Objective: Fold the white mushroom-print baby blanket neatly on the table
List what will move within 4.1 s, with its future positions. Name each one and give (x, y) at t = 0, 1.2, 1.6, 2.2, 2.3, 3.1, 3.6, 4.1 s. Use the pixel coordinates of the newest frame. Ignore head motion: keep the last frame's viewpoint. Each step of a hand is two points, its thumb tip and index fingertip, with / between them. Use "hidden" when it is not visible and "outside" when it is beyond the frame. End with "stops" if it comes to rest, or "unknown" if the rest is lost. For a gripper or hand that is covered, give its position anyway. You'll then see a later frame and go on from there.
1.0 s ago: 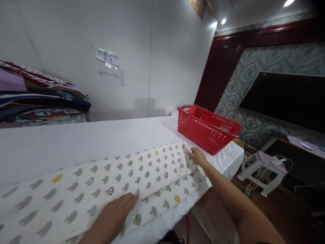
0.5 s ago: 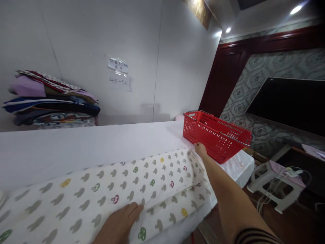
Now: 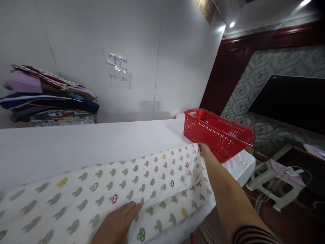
left hand: (119, 220)/(140, 206) (120, 219)/(142, 204) (125, 216)/(142, 204) (122, 218)/(141, 204) (122, 218)/(142, 205) (122, 219)/(142, 205) (121, 219)/(142, 203) (130, 202)/(139, 191)
right hand: (196, 141)/(195, 142) (199, 172)/(202, 175) (199, 172)/(203, 174) (196, 169)/(200, 173) (198, 173)/(202, 176) (201, 176)/(202, 177) (205, 173)/(205, 168) (206, 169)/(204, 168)

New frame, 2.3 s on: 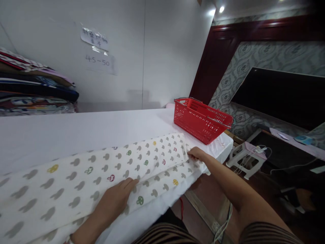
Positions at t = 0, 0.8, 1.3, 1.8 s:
left hand: (120, 193)/(137, 182) (120, 193)/(137, 181) (119, 194)/(137, 181) (126, 179)/(134, 171)
right hand: (186, 153)/(189, 155) (188, 155)/(190, 156) (192, 153)/(192, 149) (193, 149)/(191, 148)

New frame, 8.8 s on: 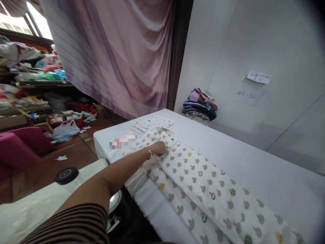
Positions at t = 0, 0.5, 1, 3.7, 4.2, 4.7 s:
white mushroom-print baby blanket: (198, 182) (198, 183) (194, 175) (213, 164) (208, 167) (206, 165)
left hand: (168, 152)/(163, 156) (156, 158)/(166, 159) (164, 152)/(165, 154) unknown

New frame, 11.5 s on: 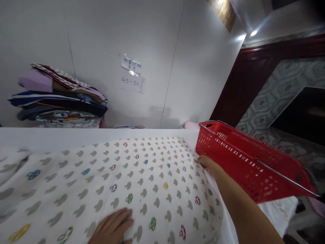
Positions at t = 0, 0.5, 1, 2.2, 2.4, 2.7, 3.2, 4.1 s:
white mushroom-print baby blanket: (114, 183) (116, 181) hidden (122, 181) (122, 180) stops
right hand: (196, 161)/(197, 162) (193, 165)/(189, 164) unknown

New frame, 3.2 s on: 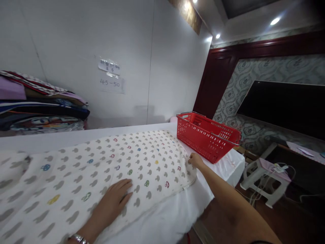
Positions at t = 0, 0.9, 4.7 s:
left hand: (131, 194)/(132, 184) (130, 194)/(133, 185) (120, 182)/(122, 177)
right hand: (189, 162)/(189, 160) (187, 163)/(190, 164) (182, 149)/(182, 151)

